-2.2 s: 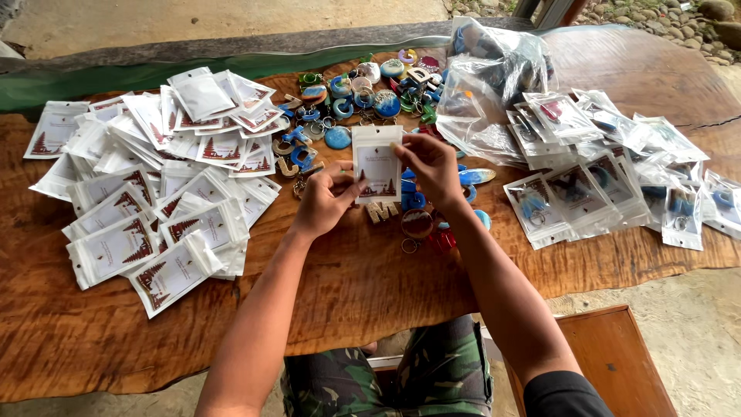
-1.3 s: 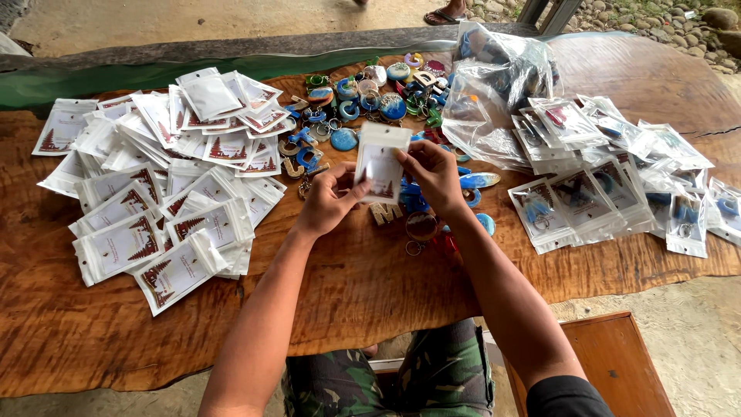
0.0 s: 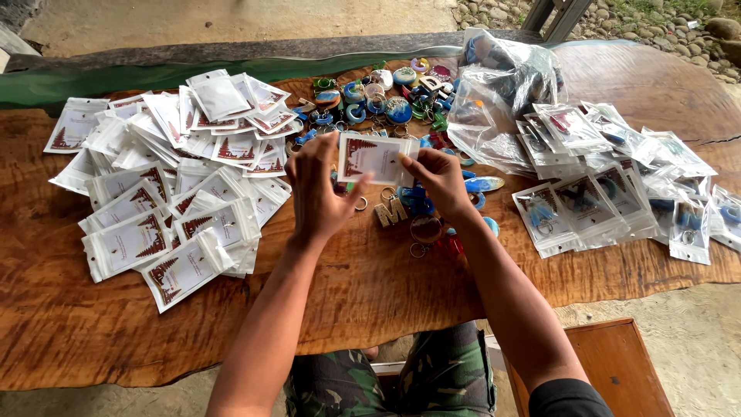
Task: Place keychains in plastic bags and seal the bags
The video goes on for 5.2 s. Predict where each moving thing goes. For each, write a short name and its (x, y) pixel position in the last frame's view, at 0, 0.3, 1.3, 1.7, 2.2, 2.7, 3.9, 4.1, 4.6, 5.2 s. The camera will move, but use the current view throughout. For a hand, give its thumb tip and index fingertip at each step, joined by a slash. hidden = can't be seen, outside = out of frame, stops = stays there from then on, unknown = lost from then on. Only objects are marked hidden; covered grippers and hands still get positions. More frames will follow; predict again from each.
white zip bag with printed card: (377, 160) (362, 180) (349, 181) (355, 186) (357, 186) (352, 182) (341, 176) stops
left hand: (371, 179)/(335, 133) (401, 206)/(395, 152) (389, 194)/(373, 153) (392, 204)/(384, 160) (395, 206)/(382, 159) (380, 197)/(372, 157) (369, 190)/(355, 149) stops
right hand: (406, 157)/(402, 161) (380, 179)/(379, 177) (384, 184)/(386, 158) (372, 212)/(366, 190) (374, 200)/(368, 184) (389, 176)/(379, 178) (391, 173)/(388, 150) (387, 179)/(392, 157) (417, 165)/(414, 157) (392, 183)/(389, 165)

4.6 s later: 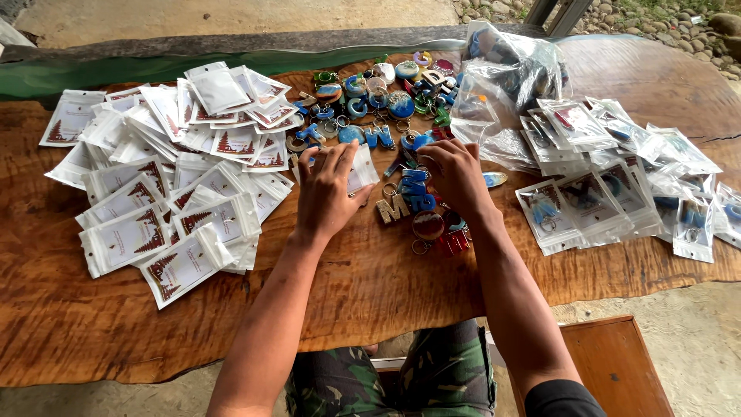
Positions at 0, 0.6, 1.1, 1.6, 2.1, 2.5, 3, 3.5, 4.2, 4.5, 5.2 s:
blue letter keychain: hidden hidden hidden hidden hidden (415, 153) (411, 155) (421, 142) (408, 155) (401, 151) (381, 173)
left hand: (372, 186)/(355, 143) (375, 188)/(358, 145) (373, 187)/(357, 144) (374, 187)/(357, 143) (376, 189)/(360, 145) (375, 188)/(358, 145) (380, 198)/(373, 152) (380, 198)/(373, 152) (381, 193)/(370, 148) stops
right hand: (421, 161)/(417, 153) (395, 180)/(392, 161) (433, 169)/(428, 157) (414, 186)/(413, 181) (409, 157)/(406, 145) (402, 166)/(409, 161) (406, 172)/(411, 156) (415, 158)/(423, 145) (418, 153)/(410, 151) (406, 165)/(414, 138) (386, 171)/(387, 161)

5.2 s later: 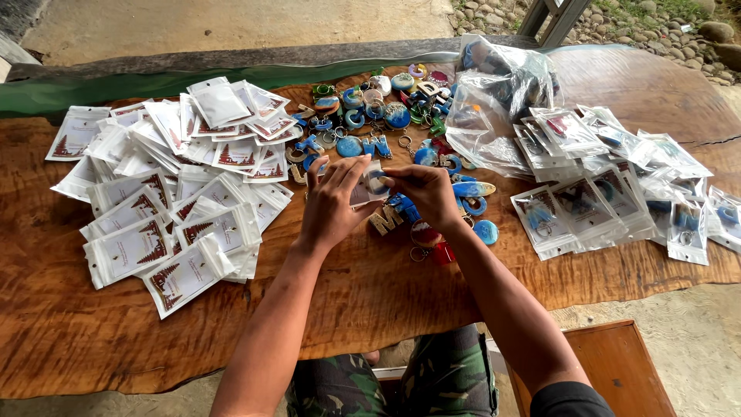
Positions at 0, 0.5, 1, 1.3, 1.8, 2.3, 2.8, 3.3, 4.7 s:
white zip bag with printed card: (352, 185) (351, 188) (353, 192) (356, 195) (360, 197) (360, 198) (361, 196) (365, 199) (367, 182)
blue letter keychain: (377, 182) (373, 187) (370, 195) (369, 201) hidden hidden hidden hidden (361, 194)
left hand: (383, 202)/(368, 159) (381, 205)/(370, 160) (385, 211)/(376, 165) (389, 215)/(381, 166) (389, 221)/(386, 172) (390, 223)/(389, 173) (389, 221)/(386, 171) (393, 225)/(391, 172) (393, 204)/(356, 148)
right hand: (383, 180)/(383, 170) (389, 182)/(397, 168) (383, 187)/(395, 174) (383, 186)/(402, 180) (382, 191)/(391, 175) (379, 202)/(384, 178) (383, 204)/(387, 173) (384, 201)/(389, 179) (383, 187)/(382, 175)

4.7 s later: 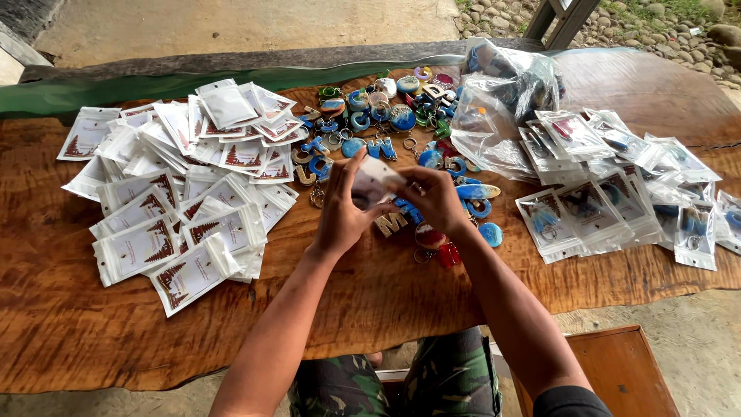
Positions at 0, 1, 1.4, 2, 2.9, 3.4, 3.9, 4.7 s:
white zip bag with printed card: (373, 183) (385, 197) (384, 199) (384, 207) (381, 205) (379, 203) (379, 196) (370, 176)
blue letter keychain: (366, 195) (387, 212) (386, 212) (387, 219) (384, 219) (381, 217) (381, 211) (368, 173)
left hand: (398, 205)/(362, 149) (380, 184)/(383, 180) (377, 181)/(382, 184) (375, 181)/(375, 200) (365, 177)/(370, 200) (360, 174)/(369, 197) (384, 182)/(383, 182) (360, 171)/(340, 153)
right hand: (389, 188)/(388, 177) (396, 170)/(398, 188) (396, 174)/(399, 191) (386, 183)/(390, 184) (386, 172)/(389, 189) (393, 171)/(386, 181) (408, 166)/(392, 174) (400, 181)/(415, 139)

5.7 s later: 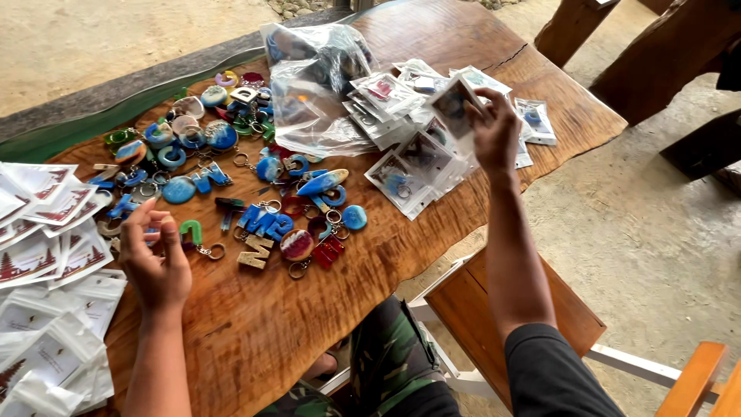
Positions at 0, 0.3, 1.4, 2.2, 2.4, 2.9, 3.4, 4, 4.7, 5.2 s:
white zip bag with printed card: (460, 110) (453, 135) (437, 144) stops
blue letter keychain: (454, 104) (445, 127) hidden (419, 139) stops
white zip bag with printed card: (41, 400) (41, 400) (41, 400) (41, 400) (41, 400) (47, 416) (70, 346) (226, 213) (217, 205) (212, 215)
clear bag containing light blue keychain: (401, 184) (401, 184) (377, 204) (388, 195) stops
left hand: (167, 223)/(153, 203) (164, 221)/(152, 204) (157, 215)/(169, 211) (184, 217)/(182, 210) (190, 221)/(180, 216) (183, 224)/(180, 213) (187, 216)/(184, 209) (176, 216)/(173, 206) (195, 225)/(146, 193) (239, 236)/(189, 187)
right hand: (470, 109)/(475, 94) (454, 129)/(458, 109) (318, 164)/(305, 158) (219, 205)/(206, 201) (118, 249)/(75, 247) outside (70, 358)/(47, 321) (230, 219)/(218, 183) (223, 207)/(214, 169) (218, 216)/(211, 182)

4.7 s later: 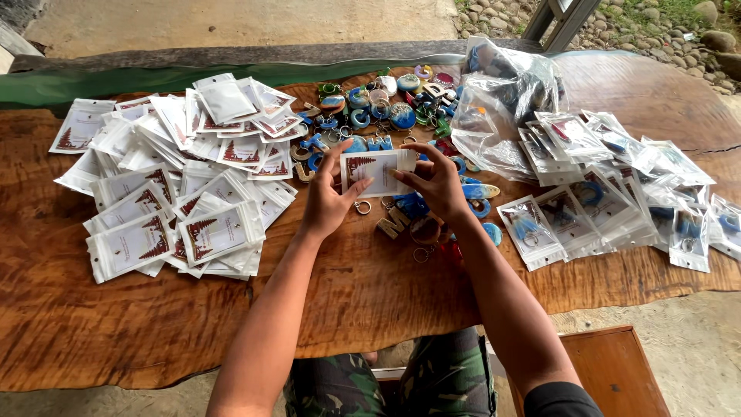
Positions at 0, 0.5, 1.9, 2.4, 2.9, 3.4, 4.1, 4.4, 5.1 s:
white zip bag with printed card: (380, 173) (370, 179) (363, 182) (360, 186) (353, 183) (364, 189) (334, 172) (320, 163) (319, 161)
left hand: (370, 181)/(351, 141) (389, 206)/(381, 149) (379, 193)/(382, 147) (400, 213)/(380, 160) (391, 202)/(365, 157) (397, 211)/(382, 164) (358, 189)/(346, 151) (350, 173)/(330, 139) (349, 171)/(325, 135)
right hand: (395, 176)/(401, 143) (386, 182)/(392, 152) (383, 185)/(385, 162) (381, 189)/(378, 168) (391, 175)/(382, 177) (374, 193)/(376, 198) (399, 198)/(396, 187) (392, 240)/(392, 207) (369, 215)/(375, 214)

